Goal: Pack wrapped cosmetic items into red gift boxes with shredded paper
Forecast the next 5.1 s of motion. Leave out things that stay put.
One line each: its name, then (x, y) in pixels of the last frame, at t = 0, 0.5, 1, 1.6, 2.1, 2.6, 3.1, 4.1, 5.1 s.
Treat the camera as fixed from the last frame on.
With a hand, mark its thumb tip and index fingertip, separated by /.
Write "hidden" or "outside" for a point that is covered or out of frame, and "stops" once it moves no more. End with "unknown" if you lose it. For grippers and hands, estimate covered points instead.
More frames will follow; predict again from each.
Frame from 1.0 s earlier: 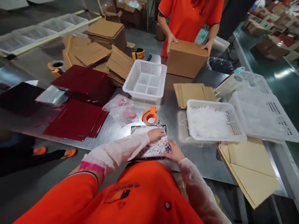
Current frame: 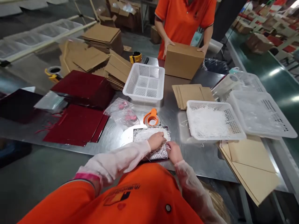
left hand: (163, 143)/(164, 142) (144, 158)/(148, 154) (123, 152)/(125, 133) (145, 156)/(147, 152) (137, 168)/(127, 156) (146, 159)/(150, 154) (149, 143)/(152, 141) (166, 156)/(168, 156) (159, 163)/(158, 161)
right hand: (168, 150)/(164, 145) (168, 150)/(165, 149) (172, 154)/(167, 143) (154, 144)/(146, 140) (151, 146)/(145, 147) (171, 142)/(169, 135) (166, 161)/(175, 140) (167, 156)/(165, 157) (171, 146)/(167, 142)

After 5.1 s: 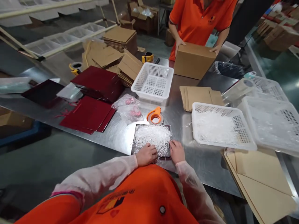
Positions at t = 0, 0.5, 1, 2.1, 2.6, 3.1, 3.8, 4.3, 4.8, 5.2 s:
white shredded paper bunch: (153, 138) (156, 135) (155, 134) (154, 134) (153, 132) (152, 132) (153, 131) (154, 132) (157, 132) (153, 131)
left hand: (157, 161)/(156, 158) (150, 137)/(155, 131) (151, 134)/(156, 131) (145, 136)/(143, 138) (142, 142)/(142, 141) (141, 141)/(142, 139) (150, 134)/(149, 125) (150, 133)/(148, 126) (157, 132)/(159, 126) (152, 139)/(154, 131)
right hand: (172, 146)/(167, 141) (159, 141)/(158, 130) (158, 135)/(156, 131) (163, 134)/(162, 136) unknown

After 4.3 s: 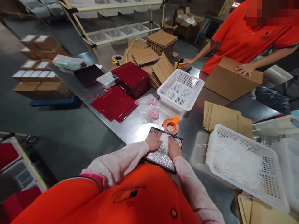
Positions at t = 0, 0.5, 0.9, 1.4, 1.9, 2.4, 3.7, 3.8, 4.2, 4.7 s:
left hand: (162, 141)/(161, 133) (169, 143)/(172, 137) (162, 149)/(166, 142) (146, 143)/(152, 139) (148, 156)/(150, 157) (172, 153)/(178, 151) (171, 151)/(177, 151) (170, 144)/(175, 145) (161, 141)/(166, 137) (158, 129)/(161, 128)
right hand: (169, 142)/(168, 137) (170, 143)/(168, 138) (170, 142)/(169, 138) (181, 148)/(178, 143) (183, 164)/(182, 162) (176, 157)/(179, 153) (196, 174)/(194, 171) (195, 175)/(193, 171) (170, 155)/(172, 148) (164, 149)/(163, 148)

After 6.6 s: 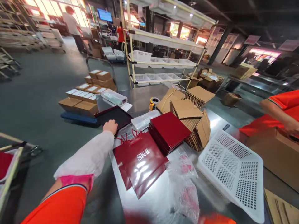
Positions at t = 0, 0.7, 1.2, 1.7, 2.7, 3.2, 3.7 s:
glossy red gift box lid: (114, 118) (142, 208) outside outside outside outside outside

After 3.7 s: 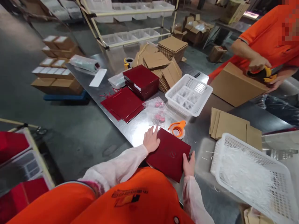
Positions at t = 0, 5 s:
gift box base with black interior: (167, 158) (152, 59)
glossy red gift box lid: (169, 154) (155, 54)
glossy red gift box lid: (141, 77) (124, 135)
left hand: (159, 140)/(158, 130) (138, 121)/(140, 120)
right hand: (184, 153)/(191, 149) (168, 135)/(162, 134)

